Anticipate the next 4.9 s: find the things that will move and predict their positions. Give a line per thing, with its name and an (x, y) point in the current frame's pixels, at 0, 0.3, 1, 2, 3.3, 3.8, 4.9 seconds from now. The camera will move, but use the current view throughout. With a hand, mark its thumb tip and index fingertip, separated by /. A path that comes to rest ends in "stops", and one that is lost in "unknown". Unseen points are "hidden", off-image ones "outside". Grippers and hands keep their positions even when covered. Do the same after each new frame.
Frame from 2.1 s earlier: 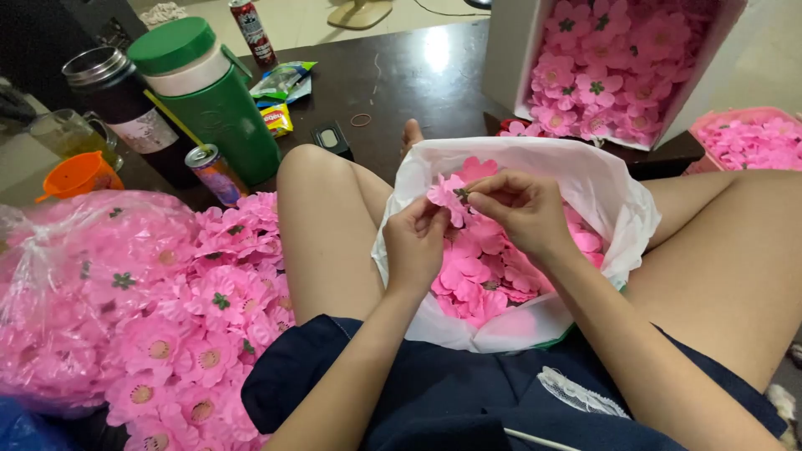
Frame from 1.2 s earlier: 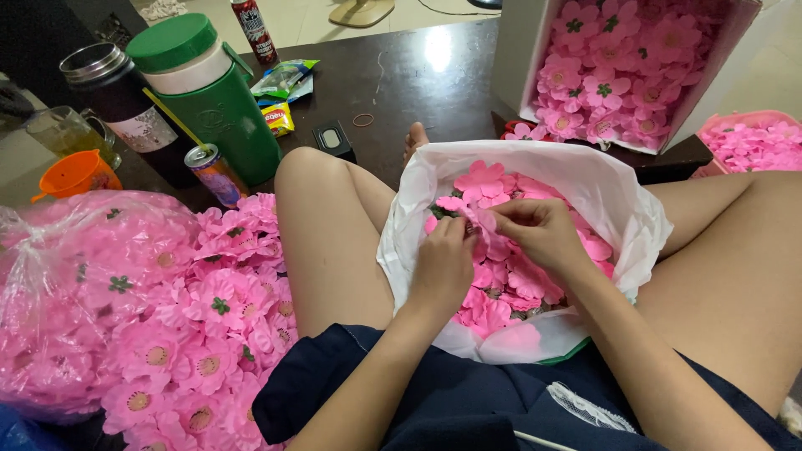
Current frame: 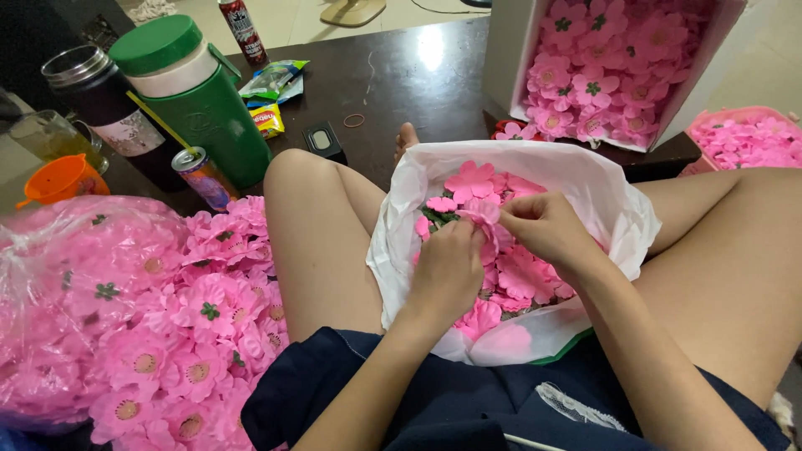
pink artificial flower: (484, 220) (483, 222) (487, 219) (481, 228) (487, 200) (492, 219) (497, 225)
left hand: (475, 238)/(476, 244) (465, 250)/(473, 255) (479, 237)/(481, 247) (477, 241)/(474, 244) (478, 213)/(491, 226) (471, 240)/(474, 247) (494, 251)/(501, 257)
right hand: (500, 217)/(497, 228) (493, 226)/(485, 221) (499, 216)/(495, 220) (483, 231)/(482, 221) (497, 205)/(495, 197) (498, 217)/(497, 217) (503, 231)/(508, 237)

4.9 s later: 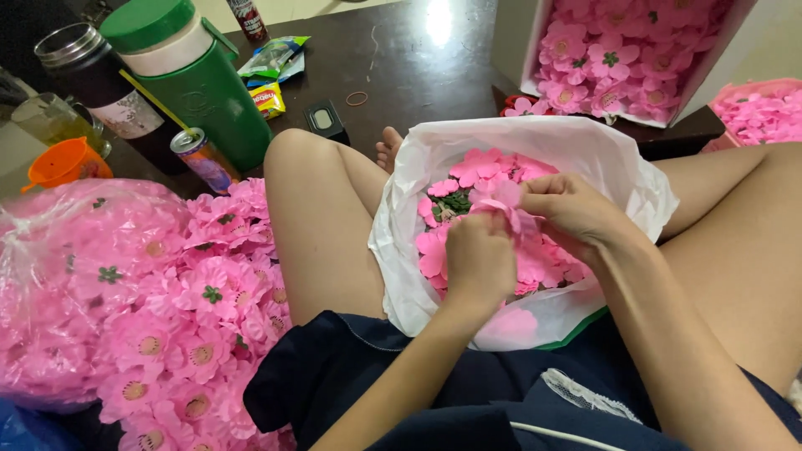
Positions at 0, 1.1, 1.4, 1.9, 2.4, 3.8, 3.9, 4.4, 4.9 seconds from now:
pink artificial flower: (503, 204) (490, 212) (487, 211) (498, 196) (481, 193) (499, 215) (507, 204) (364, 213) (207, 222)
left hand: (499, 232)/(507, 238) (488, 222)/(488, 247) (481, 219)/(502, 242) (488, 204)/(496, 212) (464, 199)/(496, 217) (460, 197)/(461, 201) (447, 196)/(453, 202) (453, 227)/(453, 225) (456, 222)/(455, 214)
right hand: (509, 210)/(514, 217) (495, 207)/(497, 219) (486, 205)/(492, 217) (506, 192)/(506, 202) (510, 184)/(505, 203) (492, 216)/(508, 224) (501, 200)/(515, 206) (429, 200)/(410, 178) (526, 185)/(525, 183)

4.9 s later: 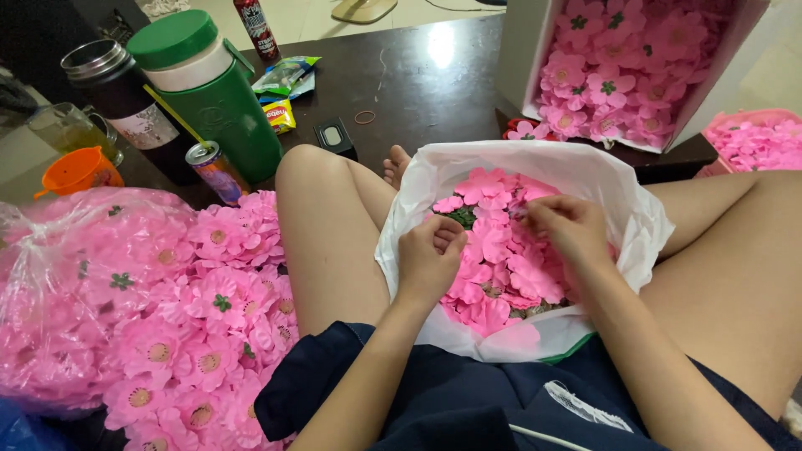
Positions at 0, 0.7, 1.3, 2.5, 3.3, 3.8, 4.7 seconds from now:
pink artificial flower with stamen center: (523, 215) (528, 211) (479, 230) (485, 231) (485, 228) (534, 198) (547, 201)
left hand: (462, 239)/(461, 232) (464, 237)/(462, 224) (497, 236)/(471, 226) (480, 221)/(477, 232) (482, 223)/(485, 237) (449, 206)/(449, 202) (490, 210)/(489, 203)
right hand: (530, 207)/(529, 205) (538, 202)/(533, 201) (495, 227)/(492, 210) (475, 242)/(477, 224) (489, 233)/(478, 226) (549, 193)/(541, 189) (557, 191)/(557, 188)

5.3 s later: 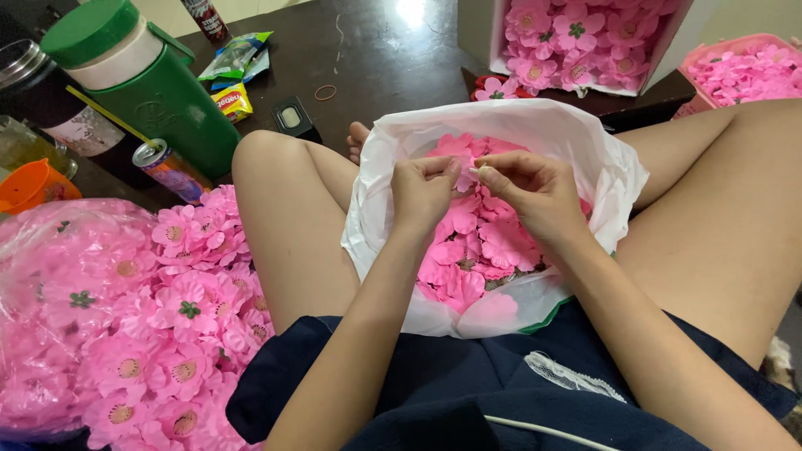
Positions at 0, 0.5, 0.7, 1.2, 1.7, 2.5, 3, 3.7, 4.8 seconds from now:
pink artificial flower with stamen center: (470, 172) (475, 175) (475, 177) (473, 174) (482, 173) (500, 169) (496, 168) (511, 152) (527, 146)
pink fabric petal layer: hidden hidden hidden hidden hidden (451, 154) (437, 137) (460, 175) (483, 166)
left hand: (457, 161)/(450, 156) (465, 161)/(463, 156) (469, 162)/(469, 156) (467, 165)/(470, 158) (479, 169)/(480, 157) (454, 164)/(431, 145) (423, 135)/(427, 128) (472, 184)/(454, 201) (481, 170)/(467, 158)
right hand: (478, 172)/(478, 160) (482, 172)/(487, 168) (481, 169)/(485, 169) (476, 178)/(484, 171) (486, 167)/(490, 159) (499, 158)/(504, 156) (494, 160)/(499, 158) (491, 172)/(514, 142) (497, 164)/(534, 128)

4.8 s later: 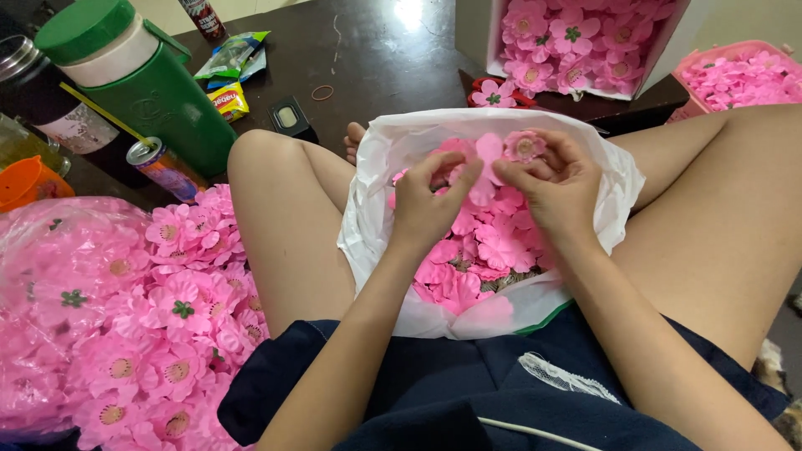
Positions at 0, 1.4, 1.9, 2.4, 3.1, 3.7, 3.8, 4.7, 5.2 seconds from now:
pink artificial flower with stamen center: (524, 147) (472, 173) (480, 164) (525, 149) (518, 154) (506, 150) (504, 151) (578, 132) (536, 143)
pink fabric petal layer: (480, 167) (461, 169) (477, 159) hidden hidden hidden hidden hidden hidden
pink fabric petal layer: hidden hidden hidden (458, 200) (419, 161) (455, 179) (455, 185) (514, 161) (487, 183)
left hand: (479, 170)/(465, 158) (466, 166)/(473, 157) (469, 171)/(472, 141) (474, 214)/(449, 186) (437, 147)/(428, 162) (473, 178)/(463, 189) (470, 182)/(472, 187) (454, 198)/(447, 194) (480, 187)/(487, 179)
right hand: (494, 164)/(531, 129) (468, 183)/(481, 167) (463, 171)/(480, 160) (511, 146)/(524, 146) (511, 149)/(521, 154) (469, 180)/(503, 143) (466, 181)/(500, 143) (541, 142)/(574, 138) (527, 141)/(531, 145)

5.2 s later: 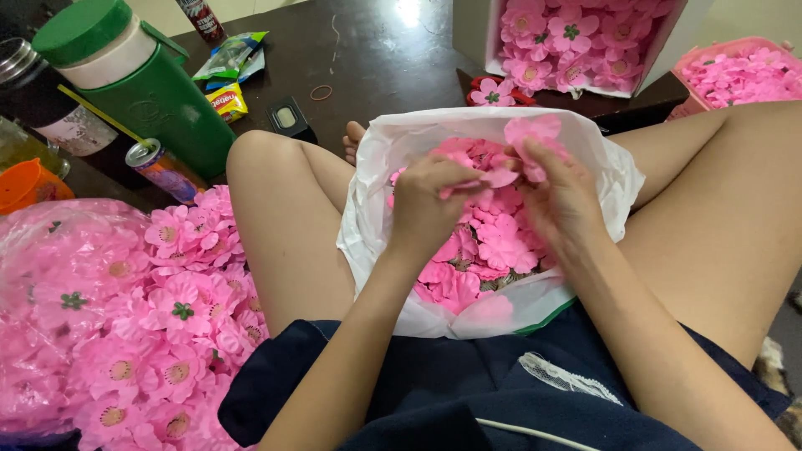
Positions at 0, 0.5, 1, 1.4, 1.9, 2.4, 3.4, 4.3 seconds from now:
pink artificial flower with stamen center: (535, 142) (457, 169) (463, 169) (469, 160) (482, 159) (481, 172) (492, 158) (389, 166)
left hand: (479, 186)/(486, 178) (444, 173)/(447, 172) (452, 162)/(456, 171) (444, 157)/(459, 171) (451, 151)/(470, 161) (454, 153)/(461, 164) (480, 168)/(473, 169) (389, 184)/(382, 162)
right hand: (526, 140)/(530, 144) (460, 188)/(473, 171) (458, 186)/(472, 169) (472, 167)/(505, 151) (477, 160)/(480, 165) (478, 164)/(486, 176) (472, 171)/(506, 150) (422, 177)/(428, 173)

